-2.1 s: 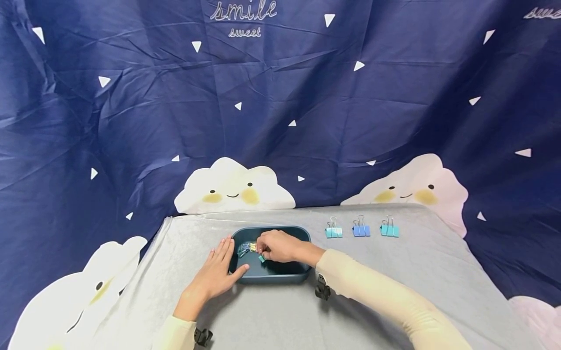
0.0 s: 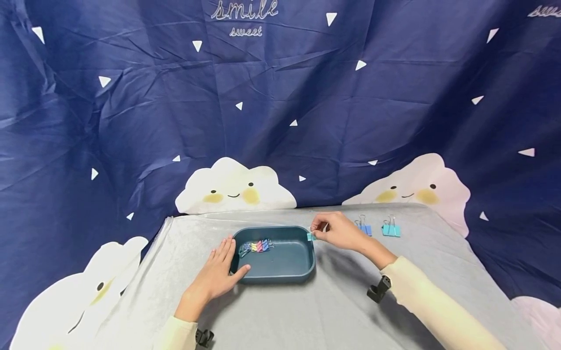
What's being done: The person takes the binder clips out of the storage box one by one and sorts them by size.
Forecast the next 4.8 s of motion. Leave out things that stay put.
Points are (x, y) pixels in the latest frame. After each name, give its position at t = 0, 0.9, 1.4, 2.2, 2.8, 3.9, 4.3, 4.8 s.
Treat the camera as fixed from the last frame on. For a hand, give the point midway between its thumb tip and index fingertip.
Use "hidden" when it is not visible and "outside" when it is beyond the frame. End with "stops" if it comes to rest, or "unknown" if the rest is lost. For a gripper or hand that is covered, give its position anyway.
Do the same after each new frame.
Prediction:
medium teal binder clip: (310, 235) (337, 244) (334, 252) (336, 249) (338, 250) (339, 251) (339, 251) hidden
right hand: (319, 233) (345, 242) (342, 249) (345, 248) (345, 246) (333, 232) (314, 229) (291, 232)

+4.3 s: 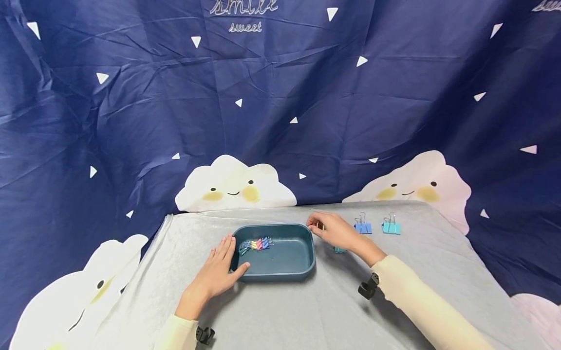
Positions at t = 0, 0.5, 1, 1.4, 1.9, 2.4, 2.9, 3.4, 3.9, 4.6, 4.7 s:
medium pink binder clip: (259, 244) (259, 244) (259, 244) (262, 246) (270, 250) (272, 249) (273, 249) (274, 247) (274, 244) (280, 232) (280, 232)
medium blue binder clip: (266, 243) (266, 243) (266, 243) (267, 247) hidden hidden hidden (296, 262) stops
right hand: (314, 227) (291, 230) (271, 238) (268, 247) (281, 250) (280, 248) (284, 254) (276, 254) (280, 249) (284, 232) (286, 231)

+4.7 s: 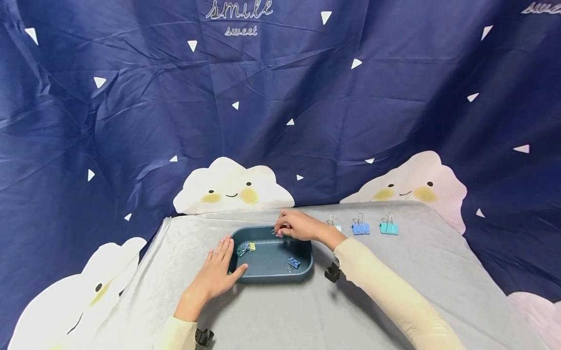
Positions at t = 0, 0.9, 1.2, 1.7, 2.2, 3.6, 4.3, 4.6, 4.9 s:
medium pink binder clip: (278, 233) (294, 222) (301, 221) (316, 219) (334, 222) (369, 240) (366, 249) stops
right hand: (284, 232) (300, 220) (308, 218) (324, 217) (343, 220) (379, 237) (375, 245) stops

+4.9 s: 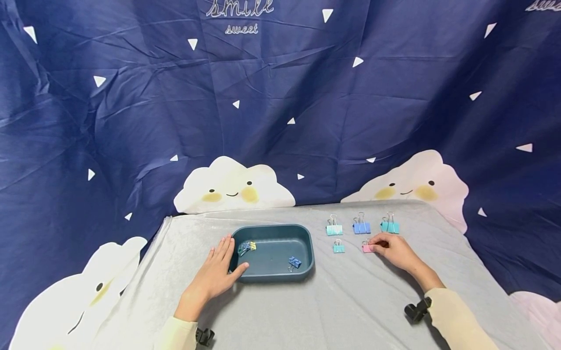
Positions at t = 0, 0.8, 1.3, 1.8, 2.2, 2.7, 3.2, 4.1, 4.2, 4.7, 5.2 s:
medium blue binder clip: (295, 262) (295, 262) (295, 262) (295, 262) (295, 262) (295, 262) (293, 264) (291, 261) (291, 259) (292, 252) (297, 244)
right hand: (376, 246) (374, 236) (350, 231) (321, 226) (300, 233) (295, 254) (299, 269) (296, 257) (296, 256) (297, 249) (305, 241)

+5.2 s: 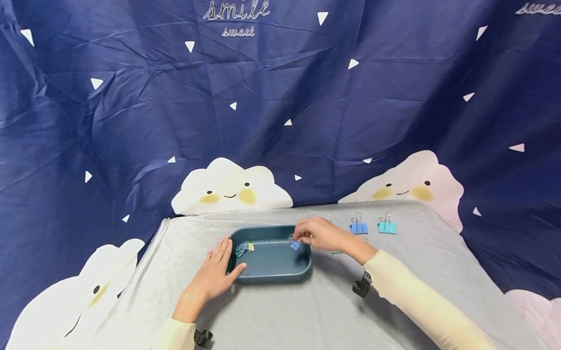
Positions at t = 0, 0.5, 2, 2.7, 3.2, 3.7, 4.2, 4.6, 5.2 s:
medium blue binder clip: (295, 244) (310, 236) (372, 231) (387, 235) (392, 241) (393, 247) stops
right hand: (302, 241) (319, 233) (383, 229) (398, 233) (402, 238) (403, 246) (402, 246) (402, 246) (402, 242)

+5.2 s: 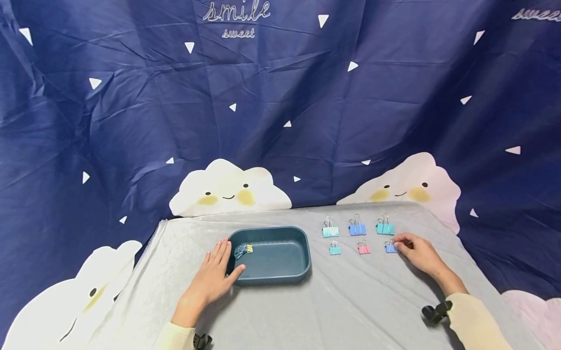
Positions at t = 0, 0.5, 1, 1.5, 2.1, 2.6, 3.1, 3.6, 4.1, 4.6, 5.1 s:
right hand: (400, 243) (395, 236) (372, 231) (345, 230) (315, 230) (296, 232) (276, 230) (258, 238) (250, 252) (253, 256) (258, 252)

